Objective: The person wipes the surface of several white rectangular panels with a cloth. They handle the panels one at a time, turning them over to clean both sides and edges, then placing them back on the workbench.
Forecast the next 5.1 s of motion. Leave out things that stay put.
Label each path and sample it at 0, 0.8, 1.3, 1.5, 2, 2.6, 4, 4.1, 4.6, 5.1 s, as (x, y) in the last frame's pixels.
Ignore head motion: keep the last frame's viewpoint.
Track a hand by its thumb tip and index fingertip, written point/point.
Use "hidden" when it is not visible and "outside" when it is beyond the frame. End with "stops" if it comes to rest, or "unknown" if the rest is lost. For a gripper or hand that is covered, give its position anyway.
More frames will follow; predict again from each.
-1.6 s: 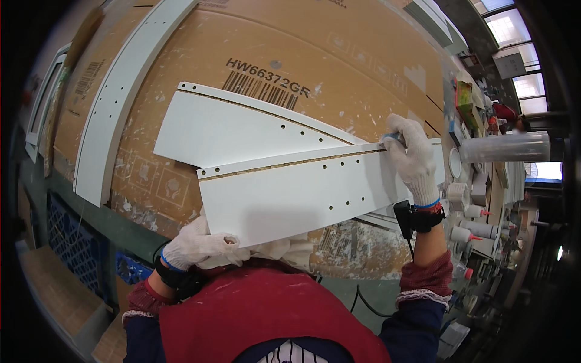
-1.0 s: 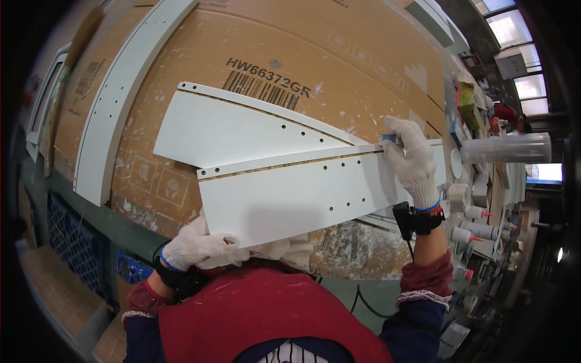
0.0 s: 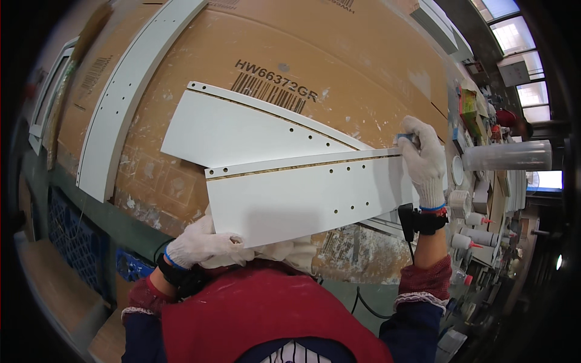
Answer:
white grooved panel with drilled holes: (329, 194) (303, 206) (330, 190) (330, 190) (348, 181) (337, 182) (327, 154) (313, 148) (305, 158) (300, 160)
small blue sanding pad: (405, 137) (193, 168) (304, 148) (394, 202) (366, 257) (382, 245) stops
left hand: (240, 240)/(248, 223) (256, 236)/(262, 243) (188, 207)/(193, 194) (205, 221)/(205, 197) (245, 219)/(255, 202) (214, 222)/(219, 211) (194, 229)/(189, 204) (178, 219)/(182, 201) (173, 219)/(186, 206) (173, 218)/(187, 201)
right hand: (405, 142)/(408, 125) (212, 166)/(195, 146) (313, 150)/(313, 118) (406, 196)/(404, 176) (376, 249)/(375, 241) (436, 218)/(433, 217) (437, 231)/(430, 228) (435, 235)/(427, 232) (416, 237)/(408, 237) (359, 247)/(365, 241)

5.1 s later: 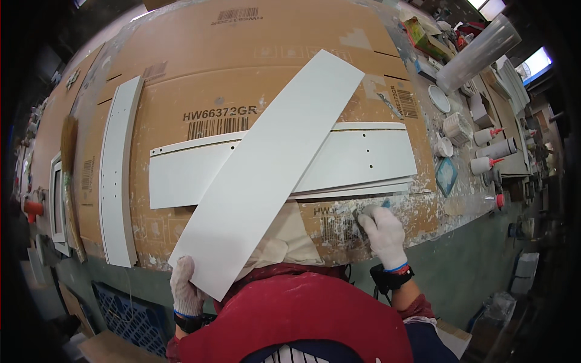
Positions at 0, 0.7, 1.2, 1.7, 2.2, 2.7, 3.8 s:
white grooved panel with drilled holes: (267, 168) (266, 177) (272, 170) (274, 167) (284, 167) (282, 169) (288, 168)
thin metal scraper blade: hidden hidden (349, 142) (271, 165) (388, 71) (330, 104) (334, 117)
left hand: (183, 258)/(192, 242) (190, 257)/(197, 245) (187, 257)/(193, 242) (184, 261)/(190, 247) (186, 265)/(189, 252) (180, 271)/(186, 257) (179, 266)/(184, 256)
right hand: (363, 220)/(368, 211) (346, 234)/(350, 229) (357, 148)/(347, 143) (285, 171)/(287, 162) (381, 75)/(390, 76) (342, 113)/(347, 108) (345, 123)/(347, 123)

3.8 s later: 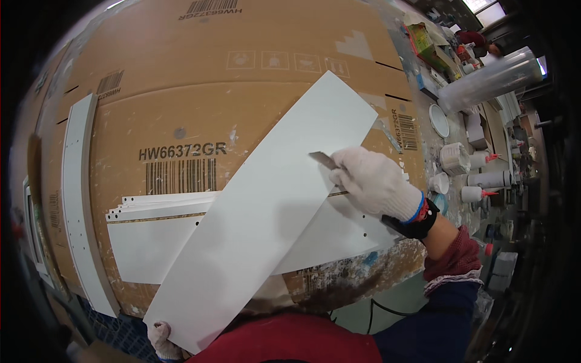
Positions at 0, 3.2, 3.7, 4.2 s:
thin metal scraper blade: (324, 161) (331, 128) (341, 120) (303, 129)
right hand: (338, 172)/(340, 168) (347, 142)/(350, 136) (358, 126)/(363, 121) (323, 142)/(321, 134)

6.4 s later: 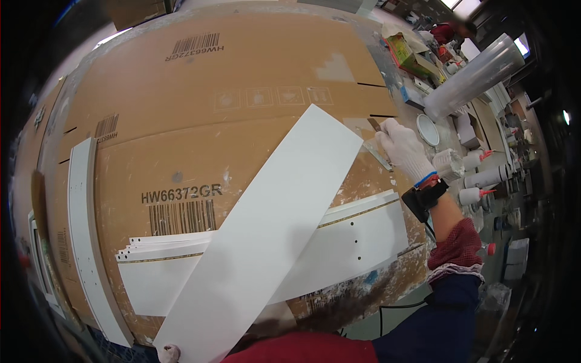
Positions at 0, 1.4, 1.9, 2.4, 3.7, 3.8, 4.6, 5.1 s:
white grooved panel with drilled holes: hidden (233, 279) (227, 293) (228, 299) (231, 297) (234, 293) (238, 285) (238, 275)
thin metal scraper blade: (375, 125) (303, 160) (273, 221) (240, 287) (142, 342) (146, 331) (249, 355) (297, 303)
right hand: (377, 136)/(381, 135) (319, 155)/(325, 146) (224, 362)/(213, 355) (272, 263)/(280, 253) (177, 327)/(169, 315) (186, 313)/(180, 300) (275, 348)/(278, 340) (305, 299)/(308, 287)

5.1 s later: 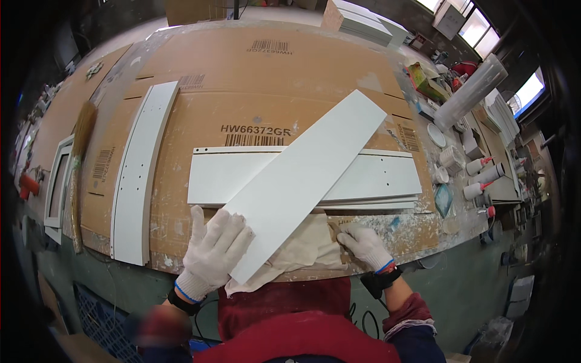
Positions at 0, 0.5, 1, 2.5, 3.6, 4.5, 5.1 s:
white grooved panel with drilled holes: (301, 180) (297, 175) (255, 148) (138, 176) stops
white grooved panel with drilled holes: (245, 171) (245, 171) (245, 171) (245, 171) (306, 178) (313, 191) (312, 187)
thin metal scraper blade: (337, 229) (339, 231) (339, 231) (339, 231) (339, 231) (348, 229) (307, 171)
left hand: (244, 251)/(245, 231) (234, 250)/(230, 226) (187, 220)/(193, 216) (118, 255)/(125, 247) (205, 191)/(188, 172) (202, 247)/(211, 242) (225, 258)/(232, 257)
right hand: (340, 237)/(342, 231) (354, 219)/(359, 205) (335, 223)/(337, 210) (324, 226)/(322, 214) (369, 236)/(374, 226) (348, 252)/(345, 241) (318, 207)/(304, 192)

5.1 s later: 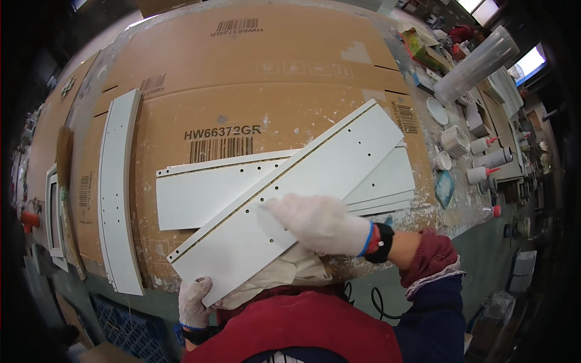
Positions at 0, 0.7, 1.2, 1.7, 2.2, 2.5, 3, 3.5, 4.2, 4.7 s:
white grooved panel with drilled holes: (290, 192) (298, 211) (301, 210) (302, 202) (299, 203) (298, 205) (295, 210) (298, 212) (310, 205) (299, 212)
thin metal scraper blade: (262, 206) (304, 134) (387, 115) (247, 264) (345, 153) (358, 154) (286, 167) (259, 182) (284, 172) (259, 192)
left hand: (205, 279)/(214, 273) (215, 300)/(212, 289) (212, 295)/(211, 288) (215, 274)/(217, 269) (227, 280)/(225, 270) (227, 283)/(224, 270) (233, 283)/(232, 265) (248, 289)/(249, 261) (254, 280)/(256, 251) (221, 270)/(239, 248)
right hand: (293, 222)/(276, 207) (320, 141)/(318, 137) (389, 120)/(392, 116) (276, 259)/(260, 248) (352, 165)/(353, 161) (361, 165)/(358, 156) (298, 184)/(294, 174) (268, 191)/(270, 187) (283, 186)/(288, 179) (266, 210)/(263, 200)

